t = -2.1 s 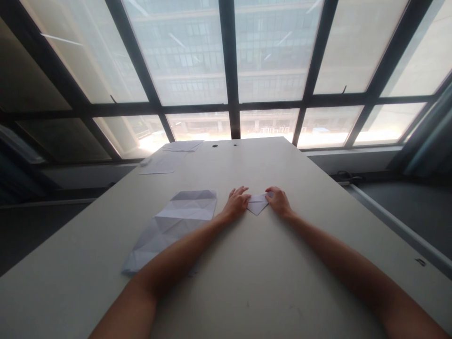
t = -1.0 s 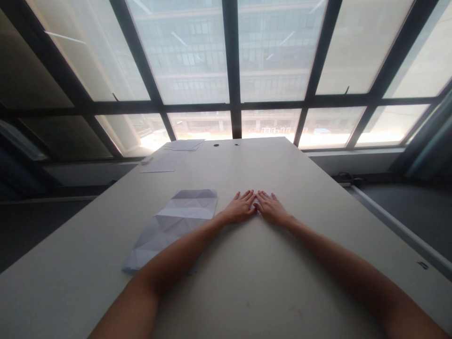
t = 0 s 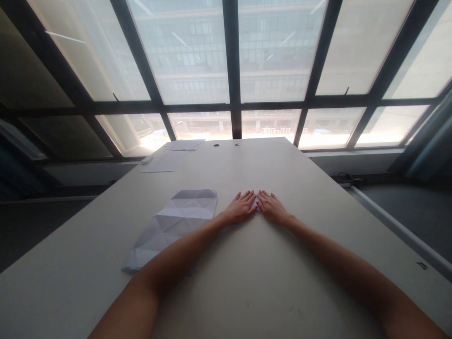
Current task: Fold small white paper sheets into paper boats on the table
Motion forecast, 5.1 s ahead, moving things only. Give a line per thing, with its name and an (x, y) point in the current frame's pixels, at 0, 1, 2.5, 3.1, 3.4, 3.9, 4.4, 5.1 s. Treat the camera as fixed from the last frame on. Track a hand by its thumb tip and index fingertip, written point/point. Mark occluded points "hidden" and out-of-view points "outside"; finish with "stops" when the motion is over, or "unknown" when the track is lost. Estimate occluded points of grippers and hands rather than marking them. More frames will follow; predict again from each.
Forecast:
small folded white paper triangle: (257, 202) (257, 201) (255, 204) (255, 202) (257, 190) stops
left hand: (258, 206)/(258, 195) (258, 206)/(258, 195) (247, 199)/(246, 195) (247, 195)/(248, 192) (246, 190)/(249, 192) (251, 202)/(254, 198) (246, 198)/(248, 191) (246, 199)/(247, 189)
right hand: (258, 202)/(256, 195) (257, 203)/(257, 192) (262, 200)/(261, 194) (264, 197)/(263, 193) (268, 192)/(265, 192) (263, 202)/(261, 200) (263, 199)/(264, 194) (263, 200)/(263, 188)

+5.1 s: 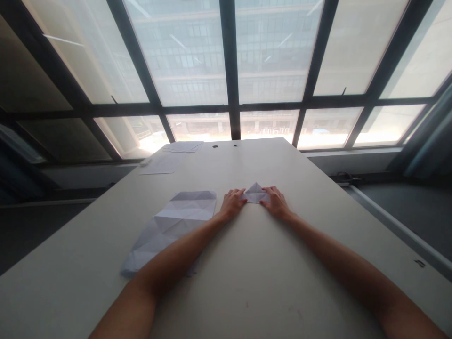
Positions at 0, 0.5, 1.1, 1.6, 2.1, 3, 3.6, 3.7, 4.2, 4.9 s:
left hand: (245, 199)/(246, 190) (245, 198)/(248, 190) (238, 186)/(240, 188) (246, 190)/(245, 190) (247, 194)/(242, 194) stops
right hand: (262, 201)/(262, 189) (264, 198)/(264, 184) (269, 192)/(266, 189) (269, 190)/(268, 189) (269, 191)/(268, 189) (270, 190)/(269, 189) (270, 190)/(268, 189) (270, 190)/(268, 188) (272, 188)/(270, 187) (273, 187)/(272, 186)

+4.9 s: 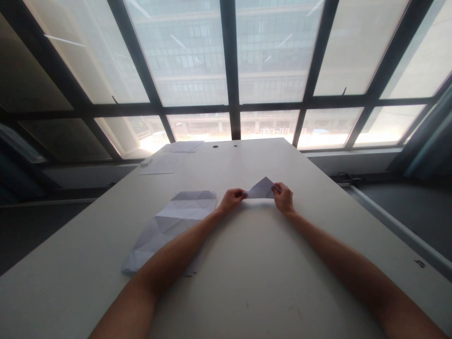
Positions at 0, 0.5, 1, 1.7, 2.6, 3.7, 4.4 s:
small folded white paper triangle: (263, 189) (262, 189) (262, 189) (261, 190) (257, 188) (253, 185) (252, 184)
left hand: (248, 195)/(247, 196) (244, 189)/(242, 186) (247, 191)/(246, 188) (249, 196)/(250, 194) (246, 190)/(245, 193) (242, 187)/(242, 192) (241, 187)/(241, 191)

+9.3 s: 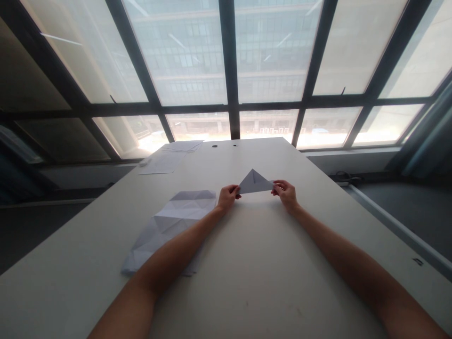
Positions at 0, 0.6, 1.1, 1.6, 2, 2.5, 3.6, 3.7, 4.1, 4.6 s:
small folded white paper triangle: (254, 183) (253, 184) (256, 184) (255, 193) (255, 194) (254, 200) (254, 201) (252, 199) (253, 200) (255, 204)
left hand: (242, 186)/(242, 189) (241, 185)/(241, 188) (242, 187)/(241, 187) (240, 193)/(243, 191) (240, 198)/(247, 190) (249, 205)/(252, 202) (251, 204)/(257, 196) (250, 202)/(255, 195) (248, 204)/(256, 198) (251, 210)/(260, 204)
right hand: (273, 184)/(275, 183) (269, 187)/(267, 187) (270, 187)/(269, 189) (272, 191)/(268, 192) (273, 193)/(271, 193) (260, 200)/(260, 199) (258, 199)/(255, 187) (253, 207)/(248, 195) (258, 199)/(257, 189) (269, 191)/(267, 187)

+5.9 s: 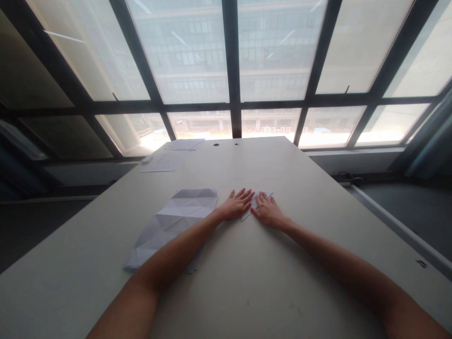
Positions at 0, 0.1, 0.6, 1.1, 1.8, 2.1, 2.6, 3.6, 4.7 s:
left hand: (251, 205)/(255, 194) (253, 209)/(258, 196) (246, 198)/(252, 198) (252, 204)/(249, 199) (244, 199)/(251, 192) (244, 199)/(248, 197) (247, 199)/(247, 201) (244, 194)/(250, 188) (256, 210)/(260, 195)
right hand: (252, 208)/(255, 196) (254, 205)/(258, 194) (262, 199)/(264, 196) (258, 202)/(259, 198) (258, 201)/(257, 197) (258, 199)/(257, 197) (262, 200)/(259, 196) (267, 195)/(267, 185) (264, 202)/(257, 193)

